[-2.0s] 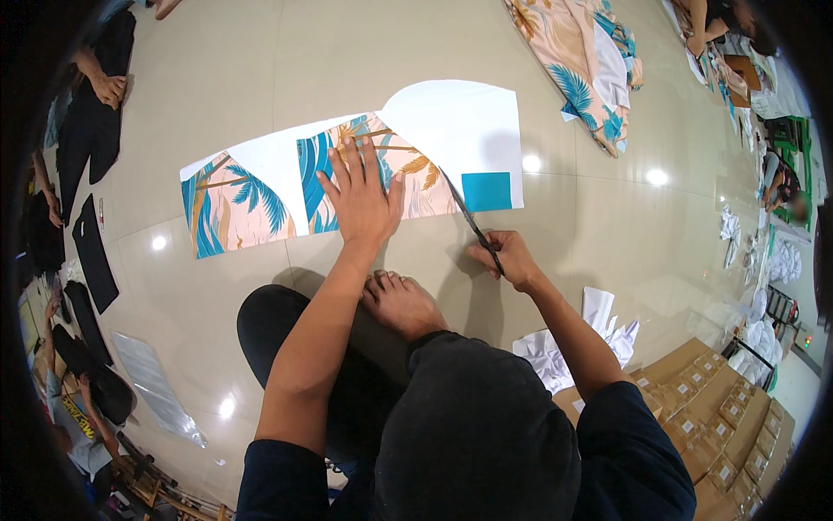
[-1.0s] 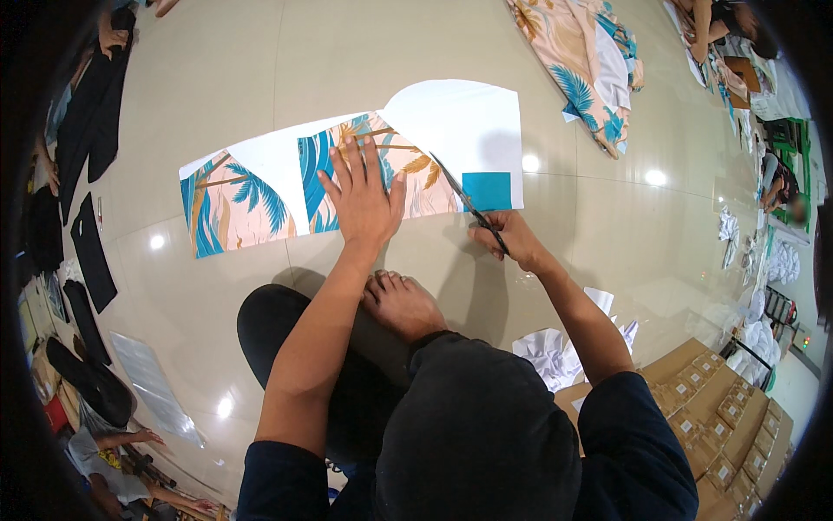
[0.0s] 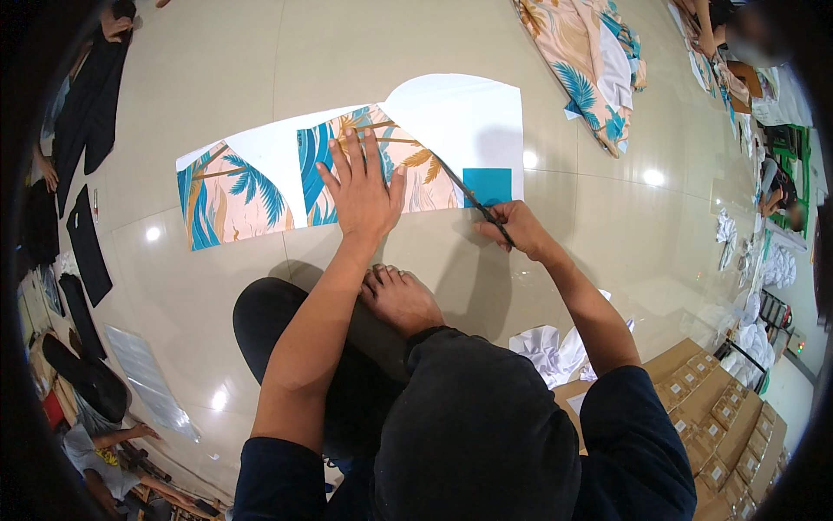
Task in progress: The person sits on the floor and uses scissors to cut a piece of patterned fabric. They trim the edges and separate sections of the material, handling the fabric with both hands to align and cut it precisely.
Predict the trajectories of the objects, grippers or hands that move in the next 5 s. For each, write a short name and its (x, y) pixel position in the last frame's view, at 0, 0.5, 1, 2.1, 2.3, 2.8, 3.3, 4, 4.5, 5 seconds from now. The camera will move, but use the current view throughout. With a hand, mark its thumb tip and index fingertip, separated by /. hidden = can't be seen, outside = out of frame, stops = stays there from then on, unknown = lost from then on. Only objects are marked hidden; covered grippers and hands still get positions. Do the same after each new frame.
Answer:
black scissors: (474, 201) (466, 190) (467, 185) (456, 175) (456, 173) (449, 171) (443, 166) (433, 159) (429, 159) (423, 154)
right hand: (475, 228)/(491, 234) (467, 215)/(489, 222) (467, 212)/(489, 218) (457, 200)/(479, 206) (456, 198)/(479, 206) (449, 196)/(471, 204) (443, 191)/(462, 198) (432, 184)/(455, 194) (429, 186)/(450, 195) (422, 181)/(439, 190)

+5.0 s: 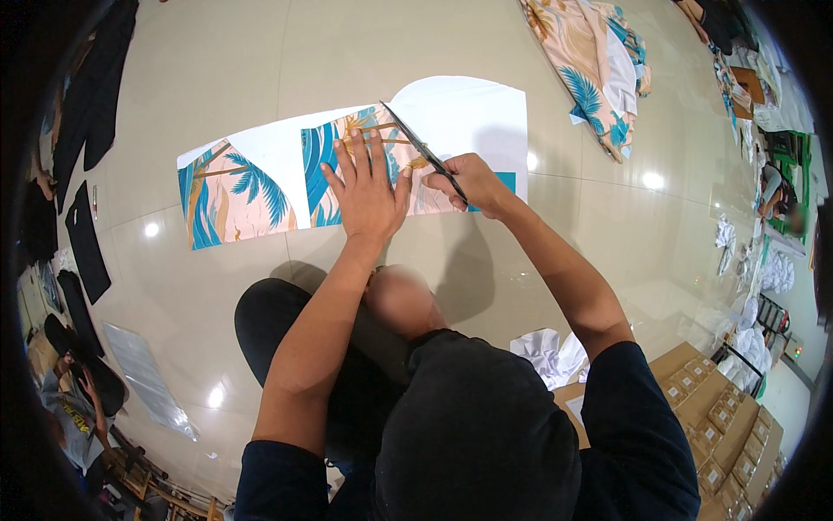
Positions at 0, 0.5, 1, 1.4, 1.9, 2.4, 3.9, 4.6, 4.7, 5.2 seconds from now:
black scissors: (428, 156) (427, 158) (450, 132) (488, 121) (595, 210) (436, 129) (382, 274) (384, 270) stops
tropical print fabric: hidden (374, 163) (329, 177) (327, 174) (319, 173) (331, 164) (335, 155) hidden hidden hidden
white fabric offcut with teal square: hidden hidden (478, 129) (490, 129) (581, 199) (584, 222) stops
right hand: (427, 183)/(443, 193) (424, 185)/(439, 194) (445, 160)/(459, 172) (485, 143)/(511, 131) (569, 216)/(590, 216) (419, 158)/(455, 147) (371, 303)/(380, 317) (368, 294)/(384, 311) stops

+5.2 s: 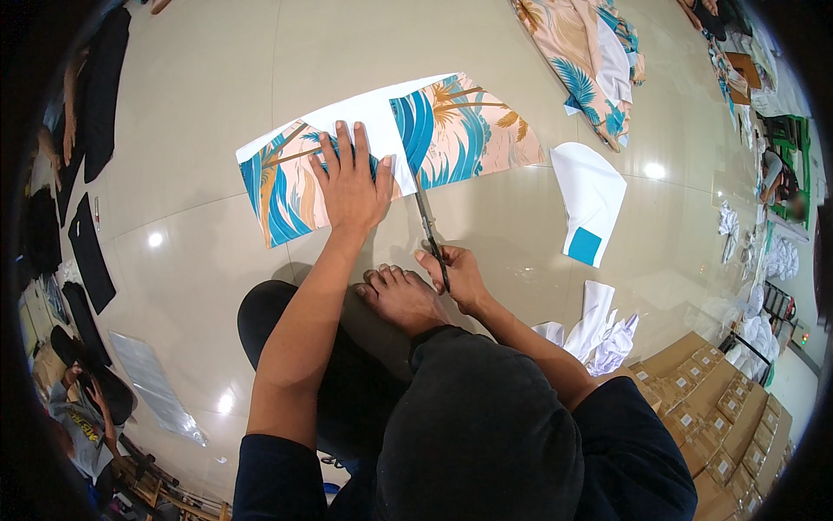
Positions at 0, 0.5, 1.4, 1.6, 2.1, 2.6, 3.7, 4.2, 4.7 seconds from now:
black scissors: (431, 234) (431, 235) (428, 223) (427, 221) (427, 222) (424, 212) (421, 198) (420, 195) (420, 186)
right hand: (417, 253)/(427, 269) (418, 256)/(429, 275) (415, 241)/(425, 258) (414, 242)/(425, 256) (415, 244)/(427, 261) (411, 230)/(422, 243) (407, 216)/(420, 232) (407, 214)/(417, 228) (407, 204)/(421, 217)

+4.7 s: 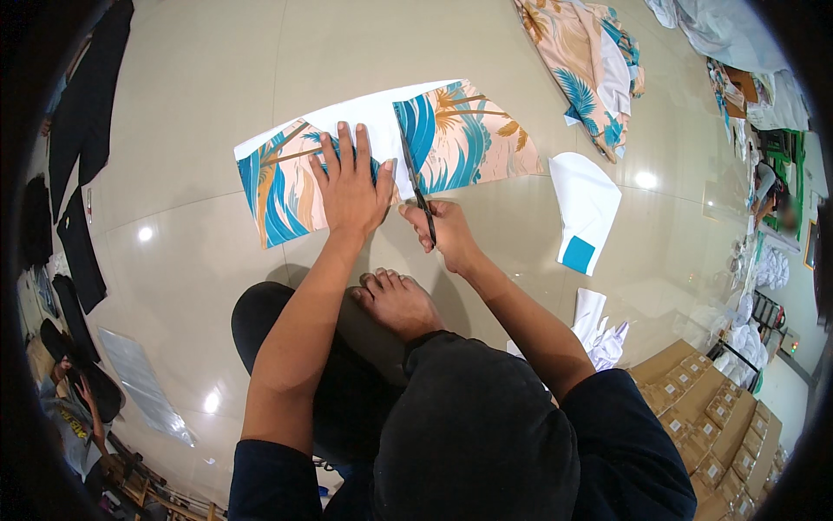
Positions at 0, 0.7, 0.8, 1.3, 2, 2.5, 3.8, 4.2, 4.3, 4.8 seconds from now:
black scissors: (418, 193) (415, 185) (415, 183) (410, 167) (407, 149) (408, 148) (496, 231) (491, 242) (497, 240) (497, 233)
tropical print fabric: hidden (391, 147) (391, 147) (392, 146) (393, 146) (396, 147) (419, 167) (363, 153) stops
right hand: (404, 210)/(418, 224) (401, 205)/(414, 219) (401, 202)/(413, 218) (396, 189)/(407, 202) (392, 167)/(407, 186) (395, 170)/(404, 185) (483, 254)/(499, 253) (475, 269)/(491, 265) (479, 265)/(493, 263) (480, 257)/(490, 260)

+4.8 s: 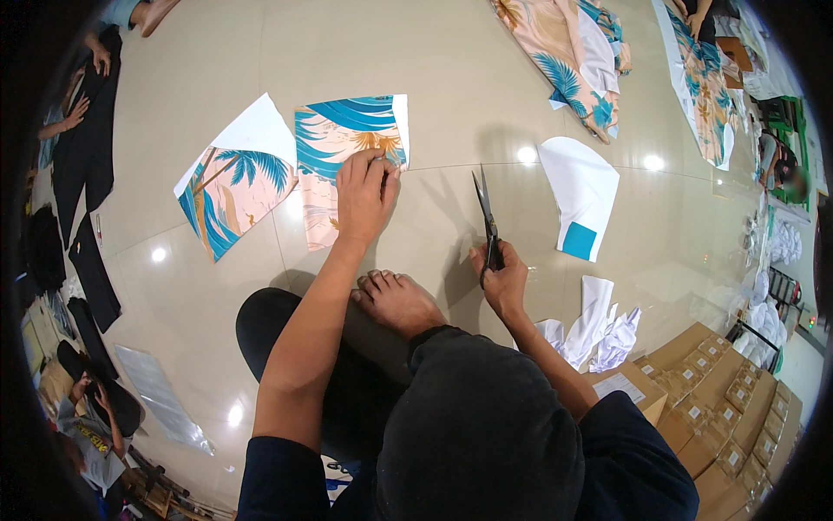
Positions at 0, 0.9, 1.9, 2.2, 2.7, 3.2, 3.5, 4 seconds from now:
black scissors: (489, 225) (476, 233) (472, 234) (472, 233) (471, 232) (479, 229) (479, 229) (457, 238)
left hand: (395, 175)/(389, 170) (398, 175)/(392, 173) (398, 174)/(395, 171) (399, 174)/(396, 169) (402, 174)/(397, 167) (405, 173)/(411, 149) (402, 171)/(404, 140) (381, 160)/(343, 125)
right hand: (474, 251)/(485, 253) (473, 262)/(492, 267) (469, 262)/(487, 268) (469, 262)/(488, 269) (470, 262)/(488, 268) (475, 259)/(494, 264) (473, 258)/(492, 266) (450, 266)/(463, 279)

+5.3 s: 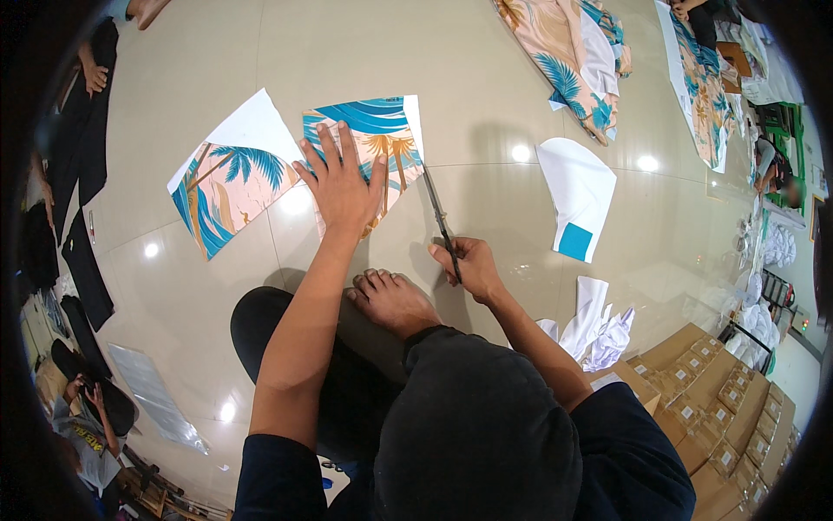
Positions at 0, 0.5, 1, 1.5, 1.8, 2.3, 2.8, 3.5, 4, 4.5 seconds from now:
black scissors: (442, 224) (443, 225) (442, 226) (439, 217) (439, 219) (437, 212) (437, 212) (437, 208) stops
right hand: (431, 248)/(447, 267) (432, 248)/(447, 266) (432, 249)/(442, 265) (429, 241)/(436, 257) (429, 243)/(435, 259) (425, 236)/(439, 255) (425, 236)/(438, 253) (425, 230)/(432, 245) stops

